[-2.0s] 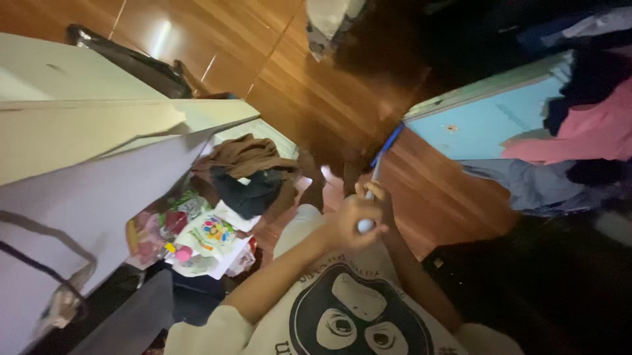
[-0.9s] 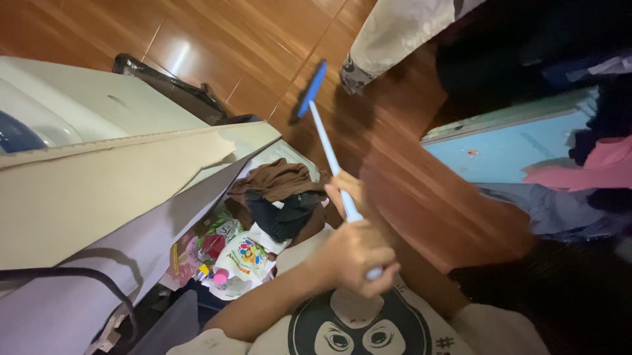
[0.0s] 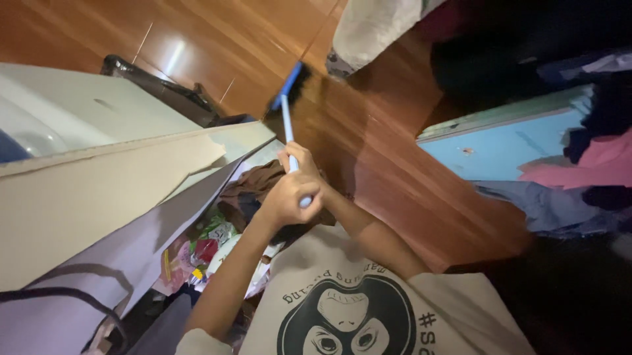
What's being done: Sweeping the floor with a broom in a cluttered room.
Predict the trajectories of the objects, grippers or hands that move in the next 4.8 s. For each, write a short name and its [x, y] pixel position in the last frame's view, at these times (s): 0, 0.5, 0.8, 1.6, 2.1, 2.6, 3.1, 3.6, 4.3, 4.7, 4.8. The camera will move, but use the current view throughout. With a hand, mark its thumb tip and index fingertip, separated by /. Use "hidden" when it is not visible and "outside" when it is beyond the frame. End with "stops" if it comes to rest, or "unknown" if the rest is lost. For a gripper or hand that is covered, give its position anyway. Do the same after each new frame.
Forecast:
blue broom with black bristles: [288, 126] [367, 150] [453, 133] [481, 116] [443, 65] [473, 65] [389, 71] [363, 75] [426, 115] [361, 84] [353, 87]
left hand: [321, 200]/[315, 201] [418, 241]/[407, 241] [470, 202]/[460, 208] [492, 119]/[484, 127] [468, 92]/[458, 100] [490, 95]/[476, 111] [410, 57]/[405, 66] [379, 93]/[373, 101] [442, 109]/[439, 110] [374, 89]/[369, 99] [369, 98]/[365, 105]
right hand: [280, 156]/[287, 160] [361, 182]/[371, 175] [424, 163]/[435, 163] [462, 115]/[466, 122] [411, 89]/[418, 92] [445, 90]/[447, 79] [391, 64]/[381, 65] [355, 74]/[353, 66] [412, 110]/[413, 104] [351, 80]/[357, 81] [339, 85]/[350, 87]

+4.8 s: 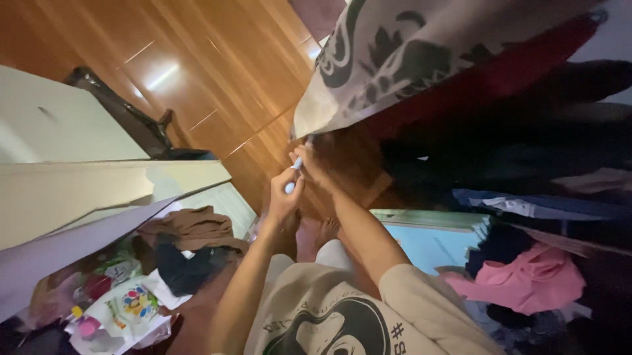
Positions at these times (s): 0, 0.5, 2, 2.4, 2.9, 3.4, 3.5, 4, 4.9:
blue broom with black bristles: [298, 164] [341, 190] [263, 158] [291, 176] [279, 181] [214, 115] [195, 103] [96, 63] [240, 188]
left hand: [303, 180]/[298, 184] [347, 258]/[335, 264] [303, 178]/[294, 181] [325, 220]/[319, 229] [285, 181]/[279, 189] [262, 141]/[257, 147] [254, 127]/[249, 131] [145, 39]/outside [229, 128]/[234, 125]
right hand: [291, 156]/[300, 161] [323, 210]/[332, 216] [263, 167]/[258, 144] [297, 179]/[303, 185] [268, 157]/[273, 163] [236, 118]/[238, 122] [227, 106]/[225, 106] [166, 51]/[135, 44] outside/[197, 46]

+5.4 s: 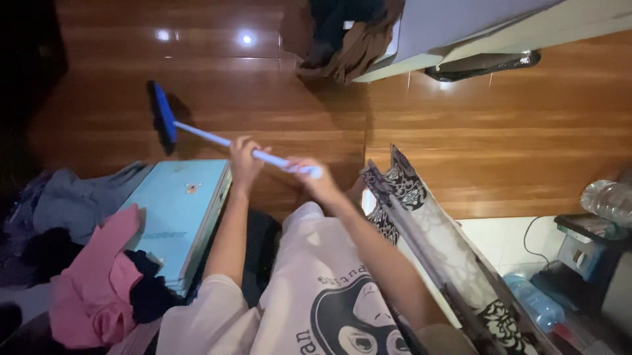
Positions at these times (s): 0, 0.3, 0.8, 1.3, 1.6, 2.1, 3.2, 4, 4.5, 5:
blue broom with black bristles: [225, 142] [232, 149] [368, 167] [368, 168] [281, 102] [317, 146] [361, 173] [403, 159] [387, 161] [460, 183]
left hand: [272, 150]/[261, 153] [273, 167]/[265, 171] [411, 192]/[394, 194] [415, 198]/[404, 204] [320, 135]/[309, 139] [337, 188]/[334, 186] [384, 199]/[374, 198] [418, 168]/[406, 173] [410, 185]/[407, 183] [466, 215]/[461, 213]
right hand: [295, 176]/[293, 172] [274, 189]/[277, 190] [431, 205]/[425, 211] [479, 235]/[462, 242] [338, 146]/[332, 150] [378, 203]/[366, 200] [420, 305]/[425, 288] [460, 199]/[457, 202] [449, 200]/[441, 211] [529, 249]/[518, 262]

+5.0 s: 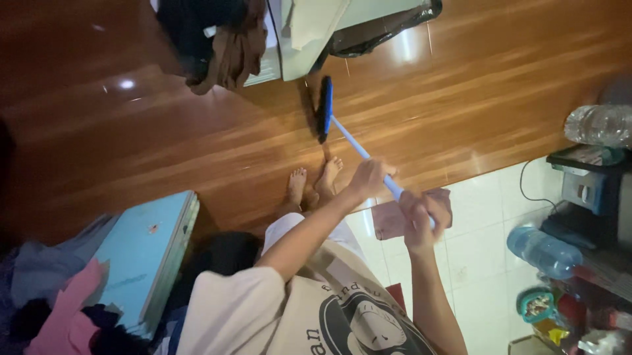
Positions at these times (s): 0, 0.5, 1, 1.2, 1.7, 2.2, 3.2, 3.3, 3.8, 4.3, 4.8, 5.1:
blue broom with black bristles: [361, 152] [292, 150] [357, 159] [323, 162] [298, 154] [357, 171] [217, 144] [225, 146] [338, 166] [342, 177] [318, 178] [382, 154]
left hand: [392, 181]/[388, 181] [338, 175]/[333, 174] [393, 195]/[386, 192] [371, 194]/[367, 191] [348, 165]/[344, 168] [395, 194]/[384, 194] [266, 156]/[254, 160] [274, 165]/[267, 168] [374, 183]/[361, 184] [383, 186]/[369, 193] [357, 179]/[351, 182] [413, 165]/[399, 171]
right hand: [419, 204]/[417, 220] [367, 190]/[363, 200] [407, 213]/[405, 224] [398, 220]/[397, 230] [360, 179]/[355, 191] [399, 220]/[400, 233] [267, 167]/[266, 178] [286, 173]/[279, 183] [380, 197]/[378, 211] [394, 219]/[393, 225] [367, 193]/[369, 201] [420, 187]/[422, 196]

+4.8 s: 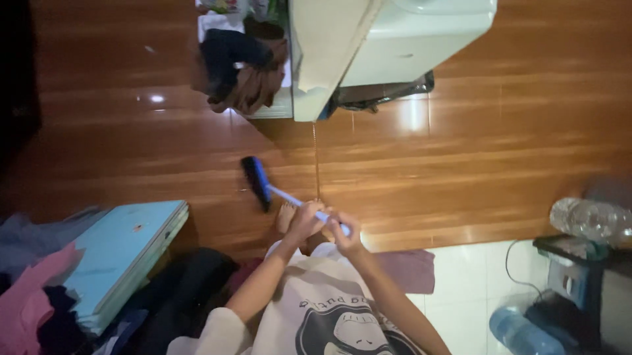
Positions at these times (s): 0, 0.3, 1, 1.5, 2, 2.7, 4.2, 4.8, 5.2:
blue broom with black bristles: [294, 201] [353, 190] [160, 176] outside outside outside outside outside outside
left hand: [331, 212]/[326, 214] [381, 207]/[370, 211] [217, 164]/[216, 167] outside/[2, 112] outside outside outside outside outside
right hand: [332, 220]/[333, 229] [379, 223]/[379, 231] [159, 180]/[178, 181] outside outside outside outside outside outside

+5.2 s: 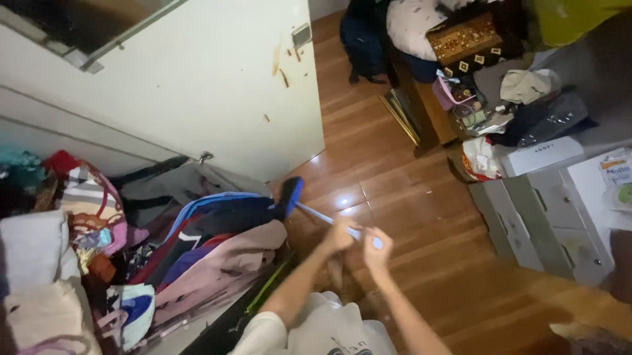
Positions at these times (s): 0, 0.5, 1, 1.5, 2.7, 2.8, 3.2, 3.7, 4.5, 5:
blue broom with black bristles: [326, 219] [439, 246] [343, 233] [431, 278] [434, 253] [448, 260] [425, 232] [410, 229] [442, 243] [445, 220]
wardrobe door with mirror: [197, 79] [197, 79] [197, 79] [197, 79] [197, 79] [197, 79] [197, 79] [197, 79] [256, 95] [217, 86]
left hand: [358, 233]/[362, 229] [458, 266]/[454, 266] [381, 248]/[376, 247] [454, 302]/[451, 300] [446, 280]/[448, 278] [458, 289]/[460, 286] [441, 267]/[447, 261] [428, 265]/[427, 262] [304, 67]/[310, 65] [337, 147]/[336, 132]
right hand: [367, 232]/[365, 239] [459, 260]/[460, 273] [400, 255]/[399, 268] [479, 308]/[475, 313] [472, 283]/[467, 292] [482, 292]/[477, 302] [467, 278]/[460, 279] [454, 269]/[447, 275] [449, 262]/[449, 269] [468, 224]/[468, 237]

